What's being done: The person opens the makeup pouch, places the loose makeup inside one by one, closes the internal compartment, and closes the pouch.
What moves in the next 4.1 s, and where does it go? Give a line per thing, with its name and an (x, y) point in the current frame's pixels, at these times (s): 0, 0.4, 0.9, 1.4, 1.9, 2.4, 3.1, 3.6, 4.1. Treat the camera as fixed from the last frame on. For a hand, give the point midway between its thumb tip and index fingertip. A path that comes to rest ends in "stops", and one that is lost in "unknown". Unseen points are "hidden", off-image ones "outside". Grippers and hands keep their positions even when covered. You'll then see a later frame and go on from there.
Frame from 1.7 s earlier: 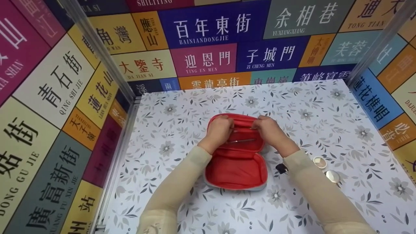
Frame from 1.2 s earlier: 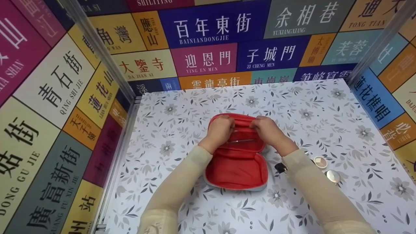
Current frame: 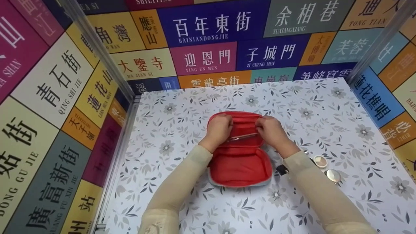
left hand: (234, 122) (232, 122) (230, 122) (231, 120) (224, 125) (214, 138) (215, 145) (218, 151) (219, 161)
right hand: (261, 124) (261, 127) (260, 134) (267, 136) (280, 137) (291, 145) (289, 157) (290, 162) (290, 163)

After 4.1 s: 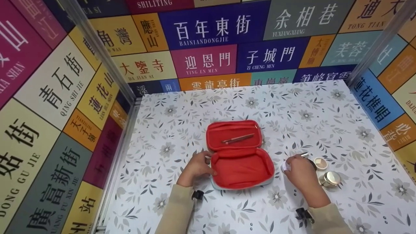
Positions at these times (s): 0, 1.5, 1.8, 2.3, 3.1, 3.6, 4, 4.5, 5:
small round silver-lidded jar: (288, 166) (286, 167) (286, 165) (282, 160) (246, 159) (232, 158) (227, 157) (224, 159) (223, 160)
right hand: (290, 165) (287, 165) (288, 162) (284, 156) (248, 157) (235, 156) (231, 155) (228, 156) (227, 156)

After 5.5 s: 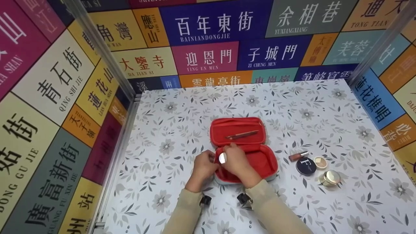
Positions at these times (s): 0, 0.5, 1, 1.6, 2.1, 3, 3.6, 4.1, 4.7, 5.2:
right hand: (227, 154) (231, 154) (240, 155) (257, 151) (276, 156) (295, 159) (303, 161) (299, 161) (296, 161) (296, 162)

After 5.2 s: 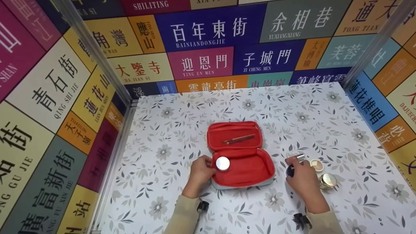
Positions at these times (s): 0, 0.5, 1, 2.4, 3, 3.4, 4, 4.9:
round navy compact: (295, 170) (295, 168) (291, 163) (246, 161) (238, 162) stops
right hand: (293, 166) (293, 164) (290, 158) (245, 157) (238, 158) (236, 160) (236, 161) (242, 160)

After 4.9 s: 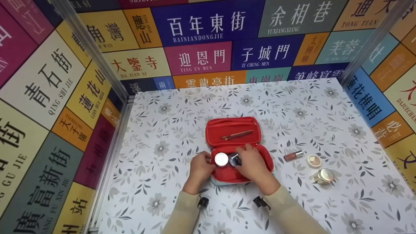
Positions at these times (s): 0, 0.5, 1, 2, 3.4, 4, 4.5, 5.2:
gold-lidded cosmetic jar: (324, 176) (324, 176) (324, 176) hidden (321, 174) (321, 173) (320, 167) (292, 162)
right hand: (240, 156) (255, 152) (271, 153) (311, 159) (321, 172) (322, 173) (319, 166) (291, 158)

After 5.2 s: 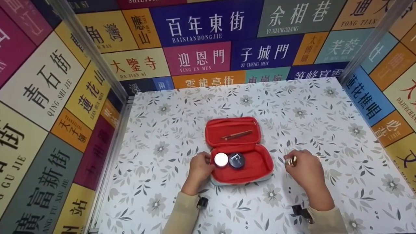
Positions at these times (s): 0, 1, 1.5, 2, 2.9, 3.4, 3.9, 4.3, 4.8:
gold-lidded cosmetic jar: (292, 162) (244, 165) (231, 170) (223, 172) stops
right hand: (291, 158) (245, 163) (232, 169) (225, 172) (224, 172) (224, 171) (225, 168) (235, 162) (257, 152)

